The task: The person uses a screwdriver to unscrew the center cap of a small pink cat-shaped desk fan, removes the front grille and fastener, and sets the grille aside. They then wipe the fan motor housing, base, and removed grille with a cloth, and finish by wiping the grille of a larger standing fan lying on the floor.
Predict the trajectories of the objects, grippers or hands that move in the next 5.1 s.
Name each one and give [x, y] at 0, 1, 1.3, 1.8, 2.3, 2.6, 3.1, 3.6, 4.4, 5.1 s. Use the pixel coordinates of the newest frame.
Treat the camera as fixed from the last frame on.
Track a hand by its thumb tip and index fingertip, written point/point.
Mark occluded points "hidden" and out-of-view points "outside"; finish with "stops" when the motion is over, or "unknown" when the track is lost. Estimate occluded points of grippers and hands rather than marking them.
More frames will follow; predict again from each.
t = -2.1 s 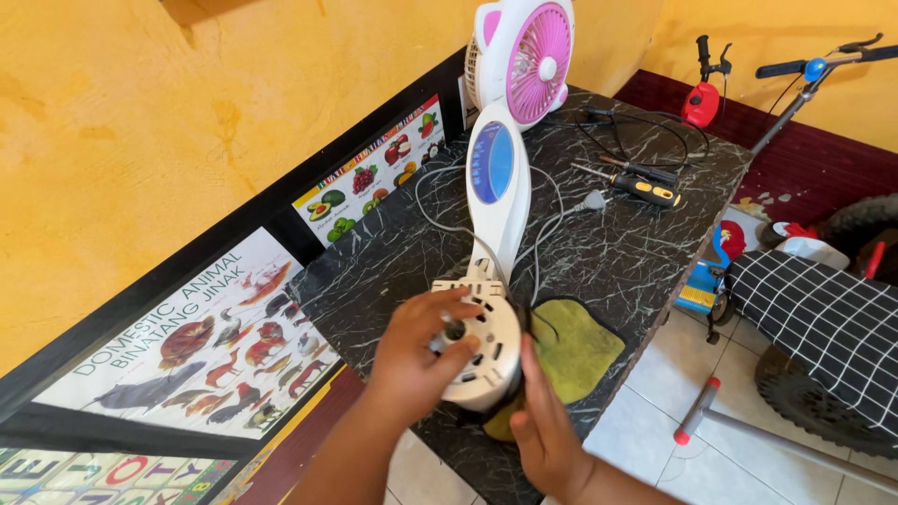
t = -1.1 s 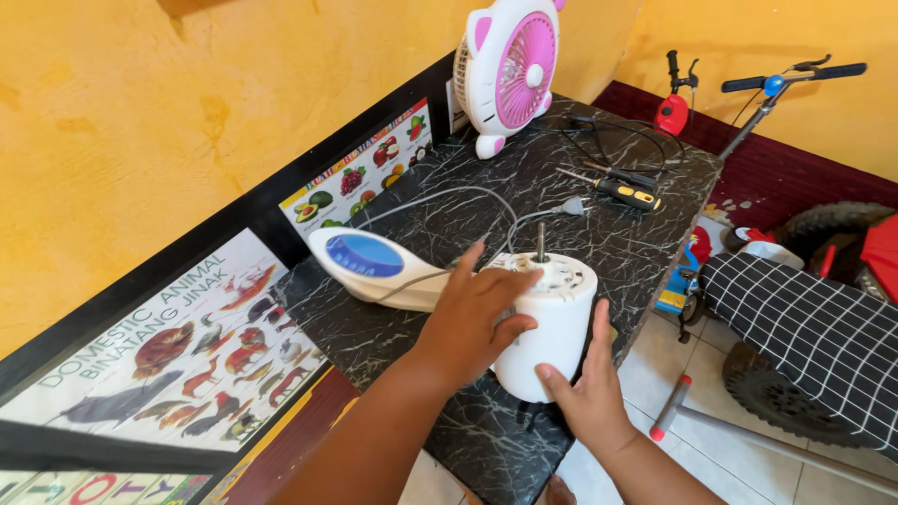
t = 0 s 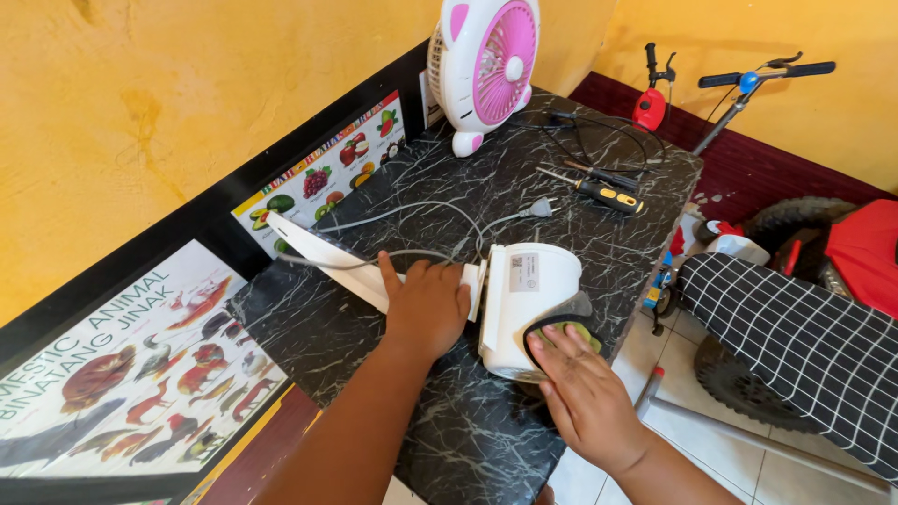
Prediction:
white fan body with motor housing and blue panel: [438, 290] [424, 298] [436, 292] [432, 298] [428, 308] [433, 338] [435, 338] [436, 341] [415, 323] [420, 333]
green and grey cloth: [564, 331] [536, 350] [548, 341] [568, 351] [567, 373] [574, 356] [589, 329] [564, 334] [561, 310] [560, 333]
left hand: [469, 287]/[457, 265] [477, 310]/[461, 270] [478, 311]/[461, 273] [461, 341]/[455, 274] [453, 338]/[450, 283] [469, 363]/[455, 304] [481, 350]/[466, 306] [483, 344]/[467, 302] [468, 305]/[455, 293] [472, 316]/[460, 300]
right hand: [541, 380]/[536, 338] [478, 319]/[480, 253] [493, 418]/[487, 345] [565, 291]/[562, 250] [544, 369]/[579, 312] [571, 293]/[580, 248] [510, 406]/[520, 346] [548, 252]/[567, 189] [505, 202]/[511, 186] [512, 320]/[486, 227]

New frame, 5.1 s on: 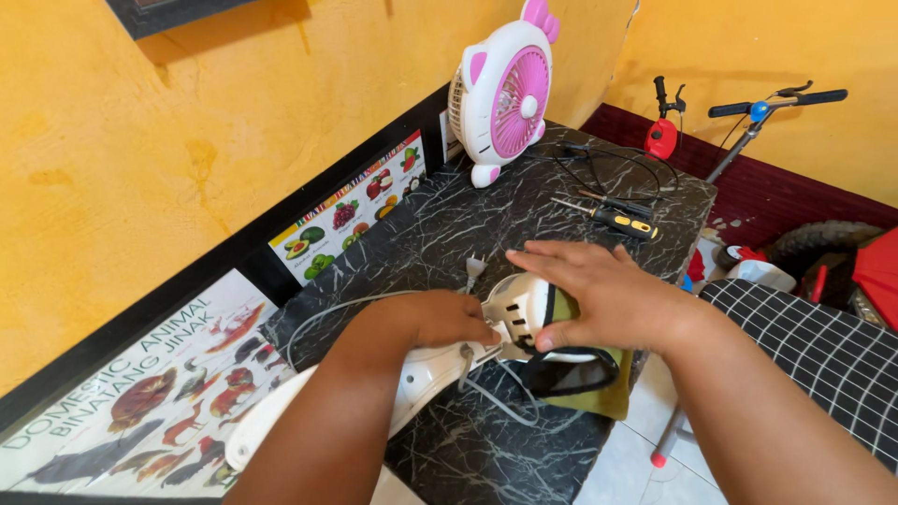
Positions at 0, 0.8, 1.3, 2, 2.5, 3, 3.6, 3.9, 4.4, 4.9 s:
white fan body with motor housing and blue panel: [442, 358] [457, 344] [467, 300] [482, 277] [479, 256] [477, 253] [474, 255] [474, 257] [463, 262] [419, 303]
green and grey cloth: [578, 358] [601, 347] [607, 337] [698, 250] [631, 280] [620, 301] [637, 261] [627, 270] [622, 263] [618, 303]
left hand: [492, 341]/[479, 326] [541, 386]/[532, 294] [524, 314]/[539, 291] [501, 287]/[530, 266] [509, 255]/[534, 238] [506, 264]/[529, 253] [508, 263]/[531, 251] [507, 267]/[528, 254] [488, 270]/[513, 243] [440, 319]/[446, 262]
right hand: [532, 345]/[505, 256] [592, 232]/[582, 247] [633, 221]/[620, 226] [750, 168]/[681, 180] [580, 320]/[576, 290] [578, 341]/[545, 306] [607, 302]/[580, 264] [600, 306]/[575, 266] [567, 288]/[565, 249] [551, 300]/[533, 287]

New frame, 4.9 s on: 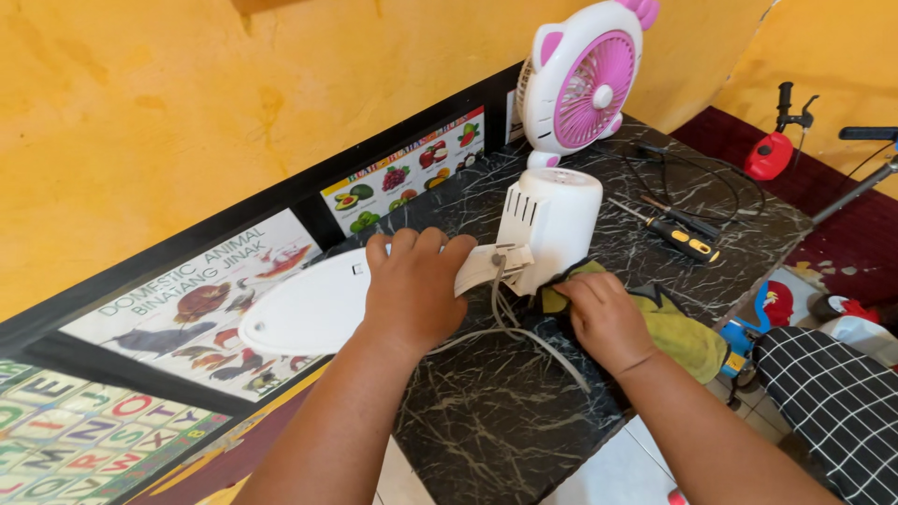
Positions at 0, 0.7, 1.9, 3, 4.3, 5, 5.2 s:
white fan body with motor housing and blue panel: [435, 276] [446, 293] [459, 310] [475, 340] [477, 347] [473, 338] [475, 334]
green and grey cloth: [645, 323] [589, 300] [562, 341] [558, 342] [491, 442] [566, 367] [581, 342]
left hand: [452, 296]/[469, 242] [468, 308]/[498, 265] [468, 337]/[442, 301] [466, 394]/[465, 342] [426, 319]/[481, 332] [477, 417]/[443, 324] [466, 389]/[446, 330]
right hand: [575, 304]/[559, 287] [558, 293]/[570, 266] [527, 368]/[518, 334] [561, 345]/[556, 322] outside [519, 393]/[517, 358] [533, 364]/[542, 335]

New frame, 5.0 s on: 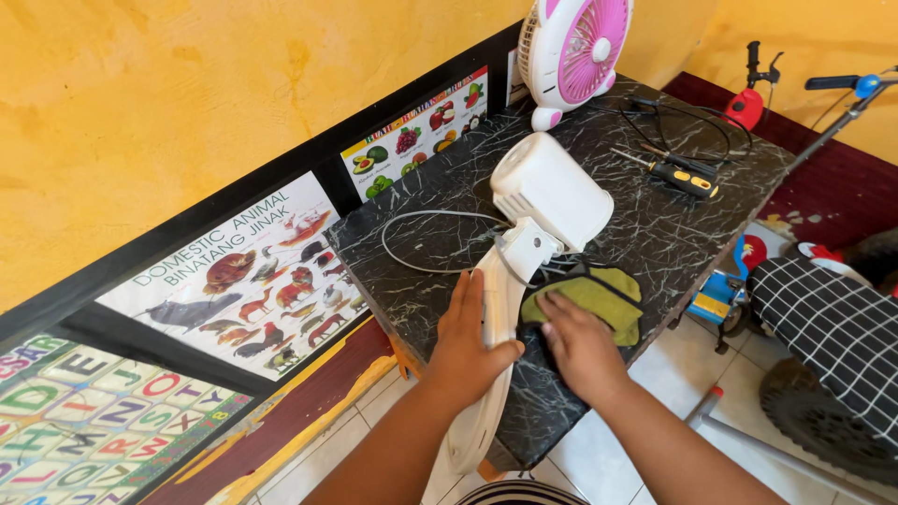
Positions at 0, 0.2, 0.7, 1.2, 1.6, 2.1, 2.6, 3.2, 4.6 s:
white fan body with motor housing and blue panel: [505, 278] [506, 277] [503, 264] [498, 263] [476, 272] [489, 261] [490, 262] [489, 264] [493, 257]
green and grey cloth: [589, 303] [599, 280] [591, 258] [548, 294] [531, 274] [552, 316] [554, 298] [549, 291] [603, 307]
left hand: [517, 350]/[475, 269] [504, 325]/[473, 279] [468, 319]/[505, 315] [481, 329]/[491, 298] [483, 329]/[485, 314] [487, 315]/[476, 291] [485, 323]/[482, 288] [477, 316]/[472, 292] [509, 319]/[494, 279]
right hand: [546, 332]/[541, 302] [557, 305]/[562, 278] [585, 279]/[570, 249] [518, 355]/[505, 311] [508, 327]/[493, 291] [540, 396]/[529, 361] [532, 366]/[522, 335] [518, 354]/[507, 326] [610, 352]/[593, 341]

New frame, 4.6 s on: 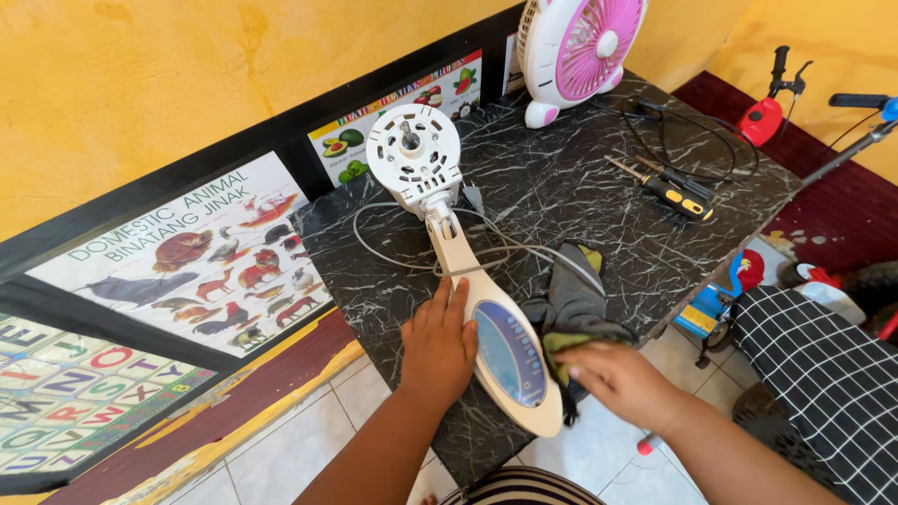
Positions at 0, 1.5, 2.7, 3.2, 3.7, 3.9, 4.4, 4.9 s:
white fan body with motor housing and blue panel: [457, 264] [450, 258] [519, 242] [541, 243] [560, 249] stops
green and grey cloth: [575, 320] [639, 198] stops
left hand: [472, 327]/[461, 283] [500, 335]/[502, 308] [431, 252]/[331, 212] [453, 268]/[353, 230] [537, 290]/[522, 241] [583, 302]/[584, 249] [751, 399]/[782, 355] outside
right hand: [573, 371]/[558, 356] [557, 332]/[561, 300] [611, 280]/[596, 234] [611, 256]/[603, 229] [625, 252]/[614, 236] [629, 273]/[621, 257] [796, 391]/[798, 404] outside

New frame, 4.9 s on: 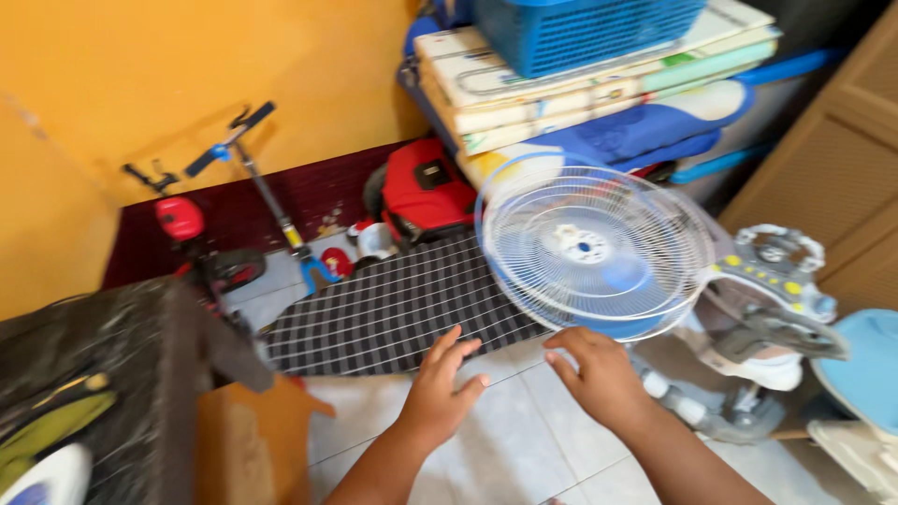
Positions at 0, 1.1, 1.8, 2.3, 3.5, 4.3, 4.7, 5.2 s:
green and grey cloth: [49, 428] [49, 428] [49, 428] [49, 428] [49, 428] [49, 428] [3, 472] outside
white wire fan grille: [595, 250] [592, 258] [494, 251] [323, 308] [397, 291] [326, 292] stops
small white plastic fastener: [565, 234] [565, 234] [493, 229] [437, 257] [531, 270] hidden hidden hidden
left hand: [485, 378]/[477, 342] [535, 329]/[509, 314] [435, 370]/[404, 346] [300, 445]/[260, 422] [364, 374]/[314, 385] [144, 486]/[99, 469] outside [90, 501]/[67, 480]
right hand: [548, 358]/[549, 347] [608, 251]/[603, 244] [496, 237]/[488, 207] [433, 265]/[430, 233] [527, 274]/[518, 253] [171, 409]/[147, 401] [4, 447]/outside outside

